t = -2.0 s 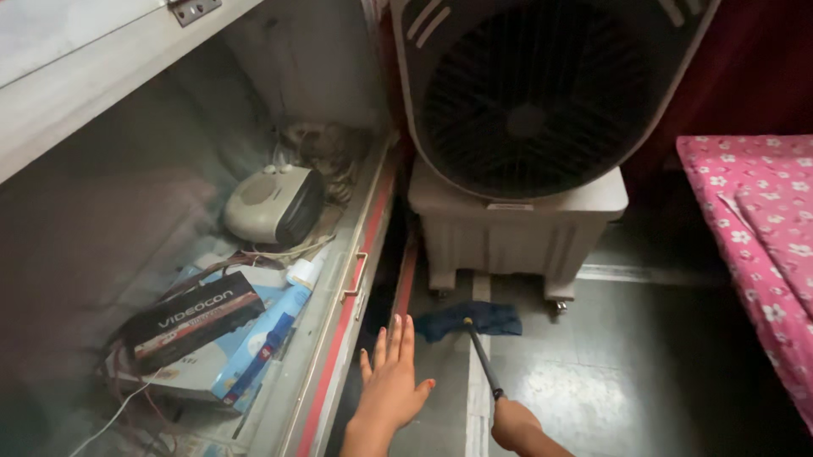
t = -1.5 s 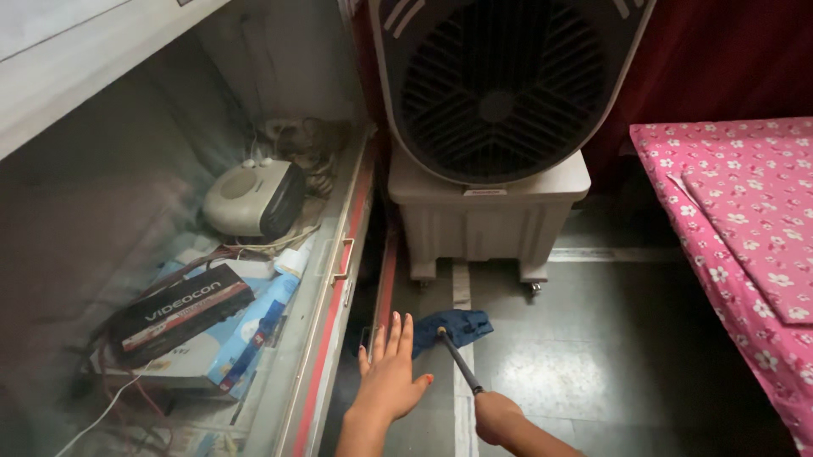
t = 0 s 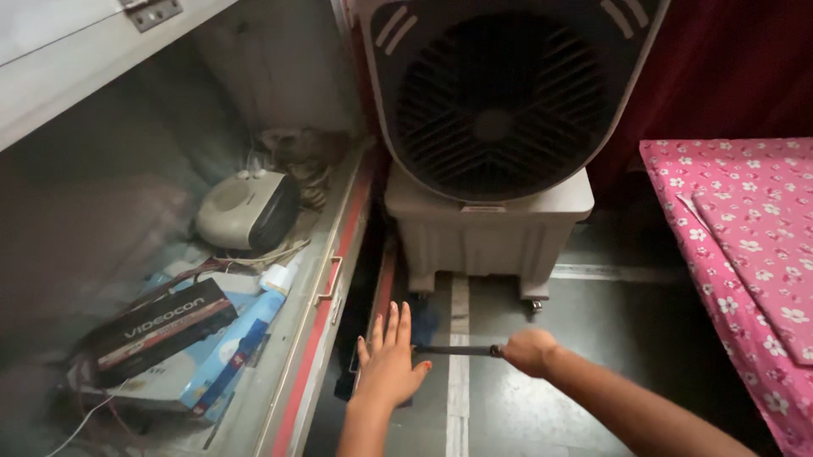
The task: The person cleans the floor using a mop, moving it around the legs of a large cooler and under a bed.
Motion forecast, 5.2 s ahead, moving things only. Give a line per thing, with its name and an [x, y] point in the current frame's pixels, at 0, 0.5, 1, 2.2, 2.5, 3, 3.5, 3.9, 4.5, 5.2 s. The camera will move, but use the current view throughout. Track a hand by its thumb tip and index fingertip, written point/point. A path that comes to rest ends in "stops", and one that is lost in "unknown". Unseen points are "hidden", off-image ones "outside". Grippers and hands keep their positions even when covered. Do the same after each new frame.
mop with blue cloth head: [432, 349] [415, 338] [410, 321] [420, 307] [420, 299] [418, 303] [427, 309] [436, 341] [449, 393] [441, 392]
left hand: [428, 366]/[402, 304] [395, 366]/[366, 306] [390, 328]/[372, 269] [382, 360]/[359, 302] [384, 369]/[359, 312] [404, 346]/[379, 290] [424, 328]/[405, 273] [432, 335]/[417, 275] [436, 369]/[430, 302] [436, 369]/[428, 302]
right hand: [516, 355]/[515, 357] [487, 296]/[485, 301] [453, 260]/[456, 258] [487, 259]/[486, 263] [494, 241]/[495, 244] [467, 240]/[472, 239] [471, 268]/[474, 266] [520, 331]/[516, 331] [543, 451]/[538, 430] [438, 433]/[450, 429]

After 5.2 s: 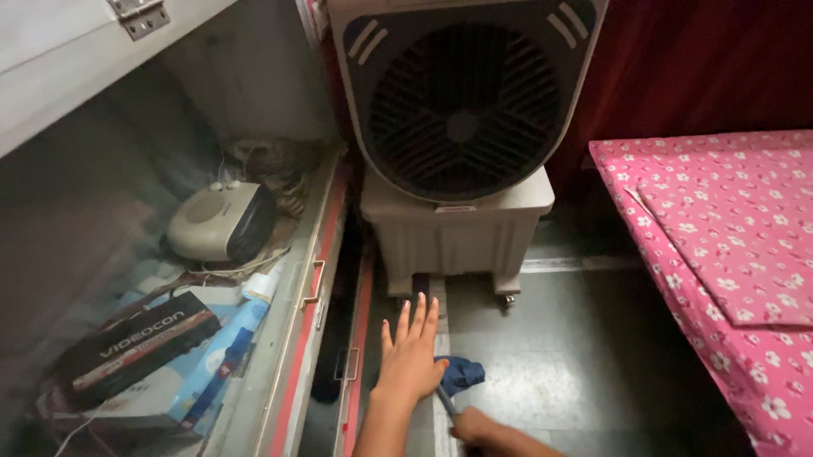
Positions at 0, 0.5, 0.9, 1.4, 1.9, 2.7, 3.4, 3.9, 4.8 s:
mop with blue cloth head: [445, 394] [438, 340] [449, 346] [450, 298] [448, 324] [461, 329] [472, 351] [480, 354] [482, 328]
left hand: [445, 365]/[432, 301] [445, 429]/[447, 349] [458, 399]/[476, 357] [463, 377]/[485, 343] [468, 430]/[483, 398] [469, 435]/[477, 373] outside/[495, 400] [510, 426]/[537, 385] [493, 383]/[506, 357]
right hand: [446, 434]/[457, 429] [420, 380]/[415, 390] [463, 365]/[437, 372] [466, 347]/[444, 356] [456, 398]/[450, 411] [480, 374]/[472, 376] outside/[474, 454] [475, 411]/[468, 402] [470, 388]/[467, 381]

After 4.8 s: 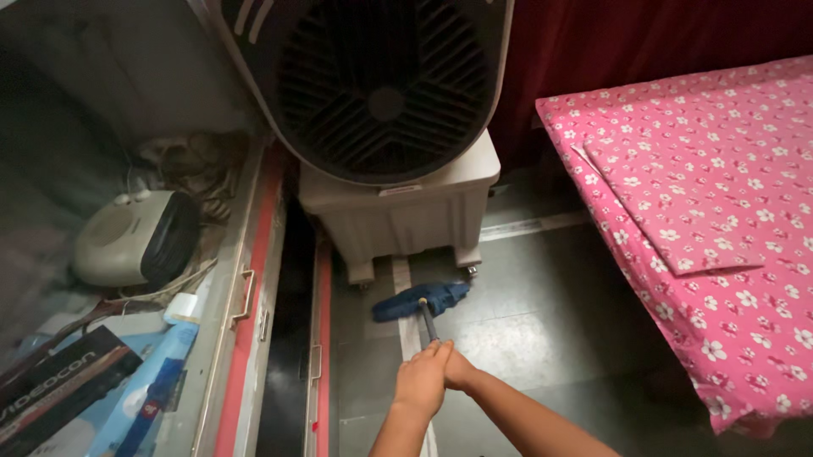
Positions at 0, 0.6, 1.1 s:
mop with blue cloth head: [426, 312] [434, 335] [424, 295]
left hand: [437, 371]/[448, 342] [458, 410]/[463, 365] [437, 371]/[453, 341]
right hand: [420, 374]/[416, 366] [458, 406]/[446, 387] [424, 363]/[433, 361]

